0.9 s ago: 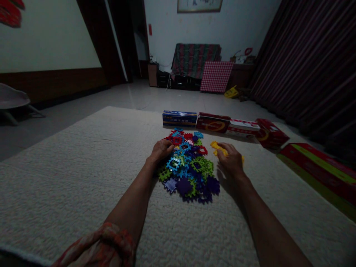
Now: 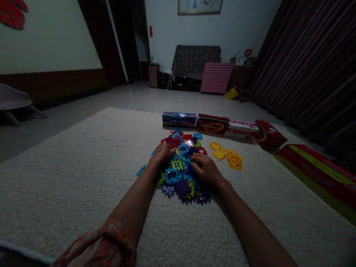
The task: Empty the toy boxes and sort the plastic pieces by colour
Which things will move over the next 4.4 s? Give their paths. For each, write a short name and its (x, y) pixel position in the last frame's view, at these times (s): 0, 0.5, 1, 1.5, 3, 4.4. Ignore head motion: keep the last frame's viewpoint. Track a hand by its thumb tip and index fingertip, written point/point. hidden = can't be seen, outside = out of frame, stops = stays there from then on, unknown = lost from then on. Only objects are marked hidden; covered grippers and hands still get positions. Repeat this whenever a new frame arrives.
yellow toothed plastic piece: (176, 151) (178, 149) (178, 148) (176, 141) (225, 152) hidden
left hand: (174, 149)/(172, 152) (179, 149)/(175, 150) (179, 150)/(178, 146) (176, 144)/(178, 136) (190, 141)/(193, 137) (185, 144)/(185, 140)
right hand: (192, 163)/(189, 162) (192, 162)/(190, 160) (192, 162)/(190, 160) (193, 160)/(191, 156) (224, 150)/(219, 146) (201, 159)/(198, 160)

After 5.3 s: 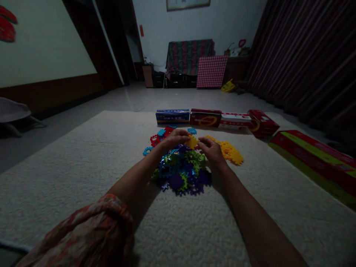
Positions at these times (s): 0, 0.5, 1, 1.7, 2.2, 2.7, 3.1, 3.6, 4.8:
pile of mixed-colour plastic pieces: (179, 162) (176, 162) (172, 161) (171, 160) (170, 161) (170, 161) (171, 161) (173, 163) (163, 159)
yellow toothed plastic piece: (192, 142) (215, 143) hidden hidden hidden hidden hidden hidden hidden
yellow toothed plastic piece: hidden hidden hidden hidden hidden (175, 159) (175, 144) (219, 144) hidden
left hand: (190, 139)/(191, 138) (176, 157)/(179, 152) (168, 159)/(170, 153) (166, 156)/(170, 153) (165, 156)/(169, 153) (165, 156)/(168, 152) (165, 155)/(168, 153) (172, 157)/(174, 153) (184, 163)/(189, 159)
right hand: (196, 142)/(196, 141) (217, 142)/(218, 141) (185, 172)/(183, 165) (177, 157)/(177, 156) (178, 163)/(169, 156) (179, 158)/(170, 154) (177, 145)/(175, 144) (218, 143)/(217, 138) (200, 164)/(195, 156)

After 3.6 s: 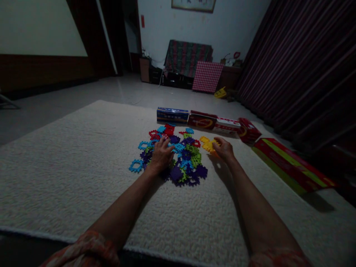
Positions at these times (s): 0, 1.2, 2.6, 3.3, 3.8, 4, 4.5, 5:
pile of mixed-colour plastic pieces: (174, 157) (164, 154) stops
bunch of yellow plastic pieces: (212, 148) (212, 148) (213, 147) (217, 149) (217, 150) (220, 151) stops
left hand: (173, 152)/(175, 149) (183, 159)/(187, 156) (179, 149)/(181, 146) (208, 140)/(207, 137) (205, 141)/(206, 139) (208, 141)/(209, 140) stops
right hand: (213, 143)/(212, 139) (196, 160)/(192, 153) (215, 141)/(214, 138) (213, 155)/(218, 145) (215, 155)/(219, 145) (219, 156)/(221, 145) (235, 149)/(232, 147) (233, 155)/(232, 146)

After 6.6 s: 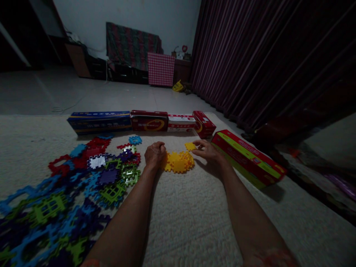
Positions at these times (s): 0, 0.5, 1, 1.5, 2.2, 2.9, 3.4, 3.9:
small yellow square frame piece: hidden (190, 158) (192, 144) (190, 145) stops
small yellow square frame piece: hidden hidden hidden hidden hidden (195, 157) (196, 156) (190, 142)
right hand: (193, 154)/(191, 146) (190, 163)/(189, 155) (191, 151)/(188, 141) (193, 151)/(187, 142) (191, 150)/(186, 145) (194, 153)/(195, 152) (200, 161)/(197, 154) (192, 152)/(186, 145)

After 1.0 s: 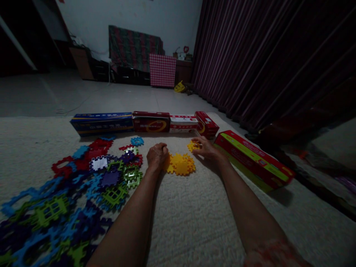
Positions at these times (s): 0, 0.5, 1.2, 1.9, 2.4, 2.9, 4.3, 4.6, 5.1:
small yellow square frame piece: hidden hidden hidden (198, 158) (199, 157) (193, 144) stops
small yellow square tile: hidden hidden hidden hidden hidden hidden (181, 163) (182, 163) (199, 144)
large yellow open frame piece: hidden hidden hidden hidden hidden hidden (181, 171) (181, 169) (198, 168)
right hand: (194, 152)/(190, 142) (195, 152)/(189, 143) (193, 151)/(189, 147) (197, 154)/(197, 153) (203, 163)/(199, 155) (194, 153)/(188, 146) (183, 173)/(179, 160) (183, 168)/(180, 164) (202, 147)/(201, 148)

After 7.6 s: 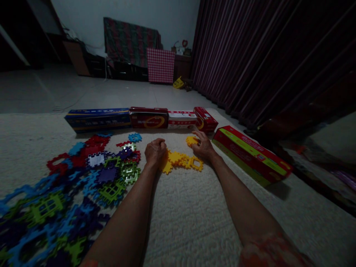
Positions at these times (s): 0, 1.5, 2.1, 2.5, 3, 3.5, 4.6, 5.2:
small yellow square frame piece: hidden (188, 163) (188, 163) (188, 163) (193, 151) (198, 140) (198, 142) (193, 136)

